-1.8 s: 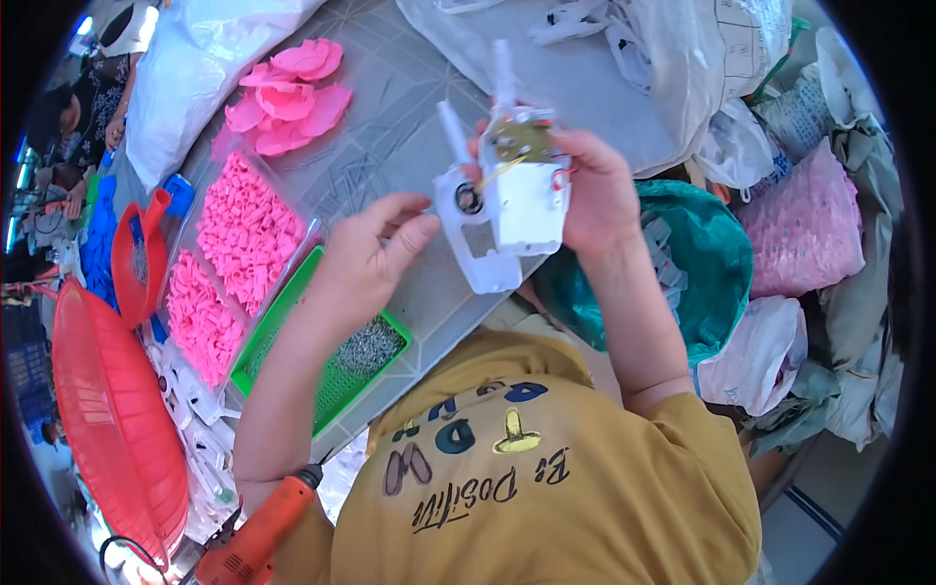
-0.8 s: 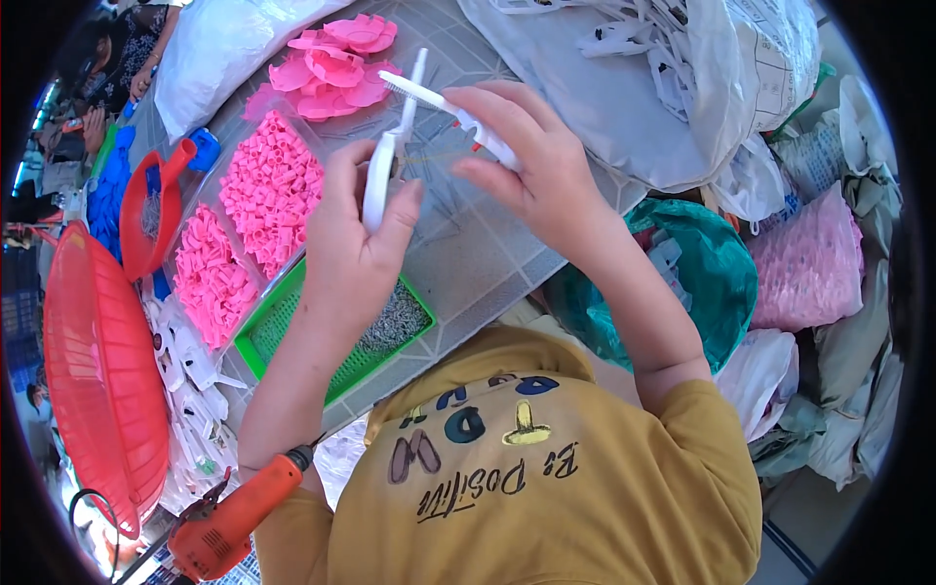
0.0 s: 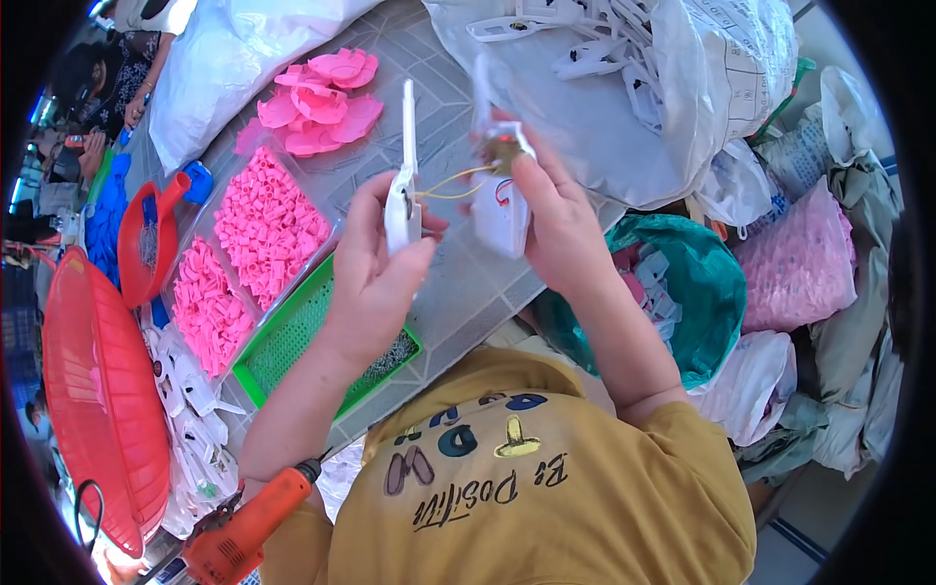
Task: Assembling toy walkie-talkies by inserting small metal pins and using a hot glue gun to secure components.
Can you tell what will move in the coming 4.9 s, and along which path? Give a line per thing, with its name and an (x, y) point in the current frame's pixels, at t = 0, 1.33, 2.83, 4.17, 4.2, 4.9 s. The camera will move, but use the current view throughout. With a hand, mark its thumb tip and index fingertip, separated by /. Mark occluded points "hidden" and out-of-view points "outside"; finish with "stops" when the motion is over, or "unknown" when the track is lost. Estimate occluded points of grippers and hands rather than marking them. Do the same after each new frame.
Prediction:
white walkie-talkie body with circuit board: (502, 187) (473, 208) (493, 265) (447, 225) (447, 225) (438, 235)
white walkie-talkie front shell with speaker: (402, 209) (480, 297) (504, 339) (463, 299) (463, 298) (458, 309)
left hand: (422, 235)/(408, 175) (465, 315)/(478, 251) (401, 224)/(399, 205) (279, 244)/(275, 232) (276, 238)/(273, 229) (287, 263)/(295, 244)
right hand: (510, 165)/(494, 119) (477, 215)/(460, 168) (500, 251)/(462, 226) (446, 221)/(425, 194) (443, 220)/(423, 193) (435, 230)/(414, 207)

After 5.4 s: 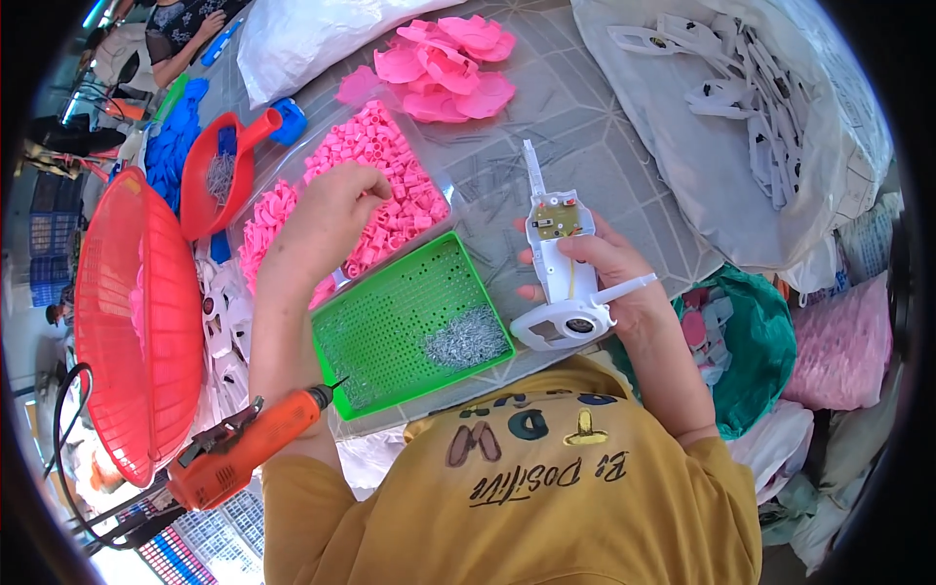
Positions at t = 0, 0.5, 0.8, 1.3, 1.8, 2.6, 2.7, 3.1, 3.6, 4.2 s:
white walkie-talkie body with circuit board: (562, 246) (566, 245) (545, 255) (549, 265) (547, 276) (563, 251) (557, 249) (552, 249) stops
white walkie-talkie front shell with speaker: (563, 325) (565, 325) (558, 333) (560, 345) (577, 359) (569, 336) (565, 332) (562, 332) stops
small pink knob: hidden hidden (495, 197) (552, 207) (548, 222) (572, 198) (564, 194) (561, 193) stops
pink side button: hidden hidden hidden hidden hidden hidden hidden hidden (475, 263) (508, 252)
left hand: (379, 206)/(378, 194) (393, 206)/(397, 184) (487, 201)/(499, 178) (541, 208)/(550, 193) (535, 211)/(541, 204) (306, 233)/(298, 223) (298, 239)/(292, 231) (303, 237)/(296, 225) (456, 261)/(472, 232) (494, 247)/(500, 225)
right hand: (563, 245)/(536, 207) (567, 244)/(544, 209) (543, 255)/(529, 205) (535, 271)/(531, 211) (542, 286)/(525, 223) (566, 255)/(550, 211) (563, 255)/(544, 208) unknown

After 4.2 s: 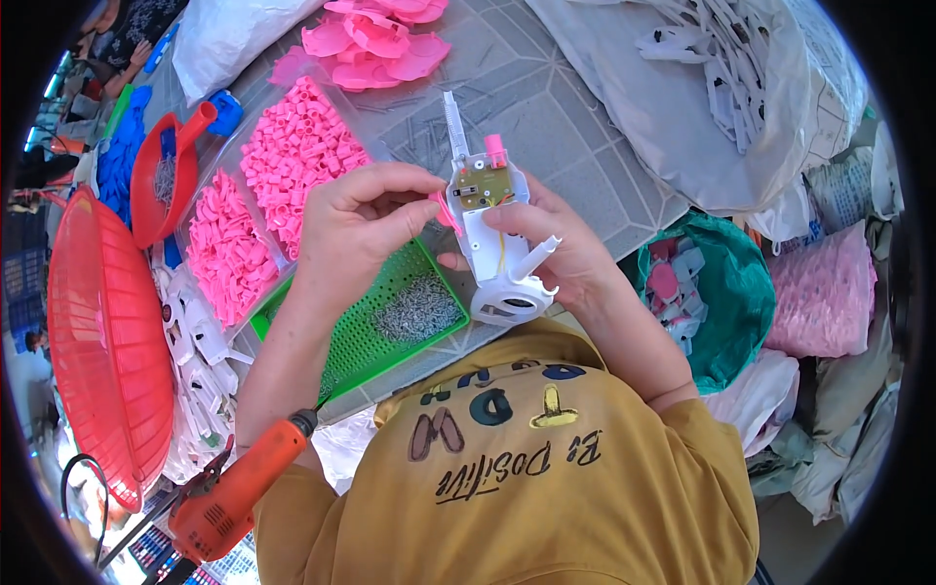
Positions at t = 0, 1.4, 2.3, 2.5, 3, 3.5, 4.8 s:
white walkie-talkie body with circuit board: (490, 209) (509, 204) (525, 193) (536, 176) (514, 206) (515, 207) (500, 192)
white walkie-talkie front shell with speaker: (512, 298) (508, 303) (511, 287) (513, 269) (505, 299) (507, 300) (462, 191)
small pink knob: (494, 149) (521, 152) (542, 140) (559, 126) (521, 155) (522, 159) (506, 132)
pink side button: (446, 212) hidden (487, 173) (505, 151) hidden hidden hidden
left hand: (430, 208)/(434, 184) (472, 183)/(474, 162) (479, 222)/(471, 179) (524, 316)/(500, 219) (483, 174)/(476, 158) (477, 174)/(474, 162) (471, 221)/(458, 161)
right hand: (491, 216)/(462, 171) (491, 214)/(495, 161) (508, 199)/(509, 146) (525, 183)/(529, 136) (492, 216)/(502, 151) (492, 217)/(502, 152) (498, 187)/(499, 149)

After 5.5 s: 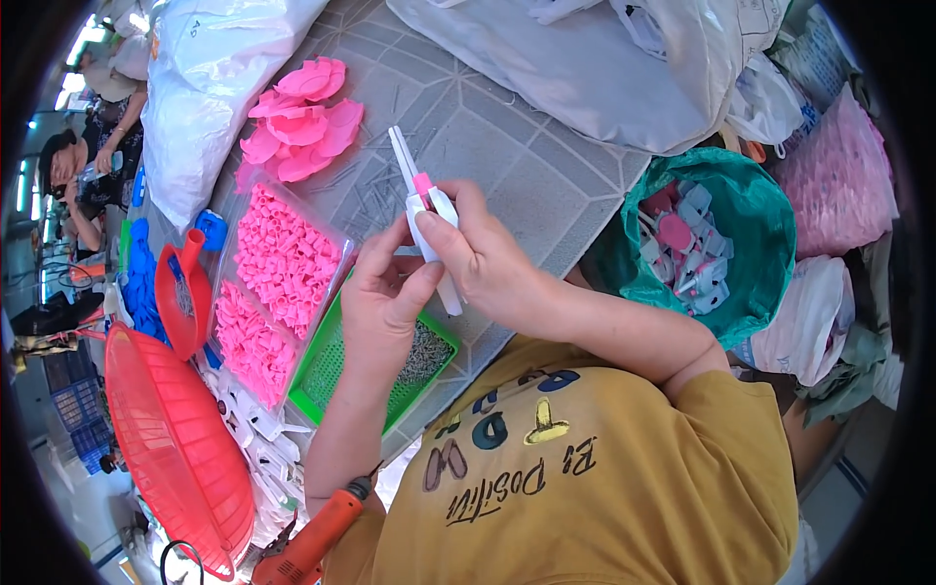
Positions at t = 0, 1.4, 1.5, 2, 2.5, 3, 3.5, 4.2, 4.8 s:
white walkie-talkie body with circuit board: (440, 234) (463, 215) (467, 228) (469, 306) (488, 292) (478, 293) (475, 289) (507, 252) (461, 196)
white walkie-talkie front shell with speaker: (423, 234) (459, 227) (464, 237) (470, 311) (490, 296) (480, 298) (478, 294) (509, 257) (459, 196)
small pink knob: (423, 184) (484, 143) (474, 170) (465, 251) (477, 233) (464, 237) (463, 234) (522, 190) (499, 183)
pink side button: hidden (424, 195) (425, 229) (435, 304) (454, 288) (449, 292) (445, 288) (474, 234) hidden
pink faceplate: hidden hidden hidden hidden hidden hidden hidden (256, 139) (432, 226)
left hand: (437, 270)/(408, 214) (469, 281)/(454, 248) (440, 263)/(402, 215) (406, 233)/(414, 213) (295, 185)/(280, 168) (154, 278)/(143, 267) (242, 263)/(238, 248) (247, 139)/(236, 107) (410, 259)/(394, 218)
right hand: (422, 219)/(432, 192) (460, 179)/(433, 168) (452, 209)/(438, 187) (447, 284)/(437, 266) (454, 254)/(441, 250) (443, 257)/(438, 253) (443, 254)/(437, 248) (495, 200)/(479, 189) (483, 117)/(435, 128)

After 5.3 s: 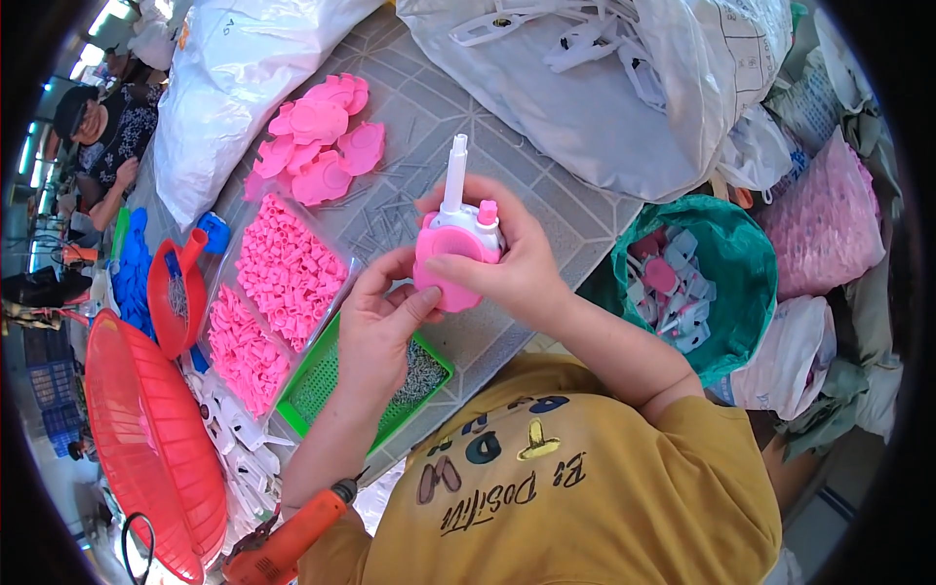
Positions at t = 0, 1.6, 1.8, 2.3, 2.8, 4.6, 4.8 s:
white walkie-talkie body with circuit board: (462, 246) (462, 231) (457, 235) (443, 244) (439, 249) (454, 319) (454, 318)
white walkie-talkie front shell with speaker: (459, 246) (454, 227) (453, 227) (442, 235) (438, 242) hidden hidden
small pink knob: (487, 212) (470, 197) (452, 198) hidden hidden (410, 282) (410, 280)
pink side button: hidden hidden hidden (462, 245) (459, 252) (460, 278) (460, 278)
pink faceplate: (452, 266) (436, 225) (426, 220) (452, 224) (447, 232) hidden hidden
orange electric screwdriver: (290, 540) (290, 540) (290, 540) (290, 540) (290, 540) (243, 458) (241, 460)
left hand: (431, 292)/(416, 249) (448, 274)/(419, 221) (426, 267)/(407, 224) (443, 268)/(415, 211) (472, 260)/(425, 220) (313, 406)/(289, 387) (310, 406)/(285, 388)
right hand: (442, 254)/(440, 190) (472, 261)/(466, 178) (458, 260)/(460, 180) (439, 265)/(437, 209) (444, 268)/(444, 222) (435, 302)/(430, 280) (434, 303)/(429, 278)

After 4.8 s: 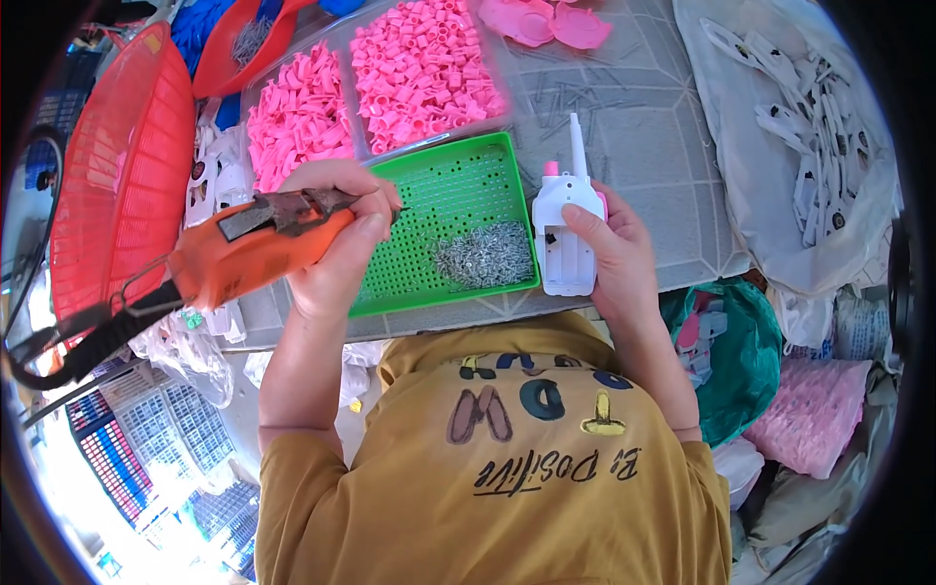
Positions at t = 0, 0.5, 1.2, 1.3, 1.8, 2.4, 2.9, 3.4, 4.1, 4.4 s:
small pink knob: (551, 168) hidden hidden hidden (565, 158) stops
orange electric screwdriver: (263, 244) (460, 250) (542, 144) (538, 153) (438, 218) (455, 289) (499, 290) (480, 263) (374, 238) (384, 267)
left hand: (376, 222)/(360, 180) (580, 231)/(567, 187) (596, 218)/(610, 183) (595, 213)/(612, 176) (502, 215)/(505, 170) (513, 252)/(502, 195) (547, 277)/(565, 236) (554, 273)/(570, 243) (455, 226)/(456, 178) (462, 233)/(457, 192)
right hand: (569, 206)/(563, 180) (563, 208)/(555, 182) (561, 214)/(552, 188) (559, 213)/(552, 186) (582, 204)/(577, 170) (585, 197)/(577, 166) (585, 197)/(571, 172) (581, 199)/(572, 172) (585, 199)/(576, 169) (588, 198)/(580, 166)

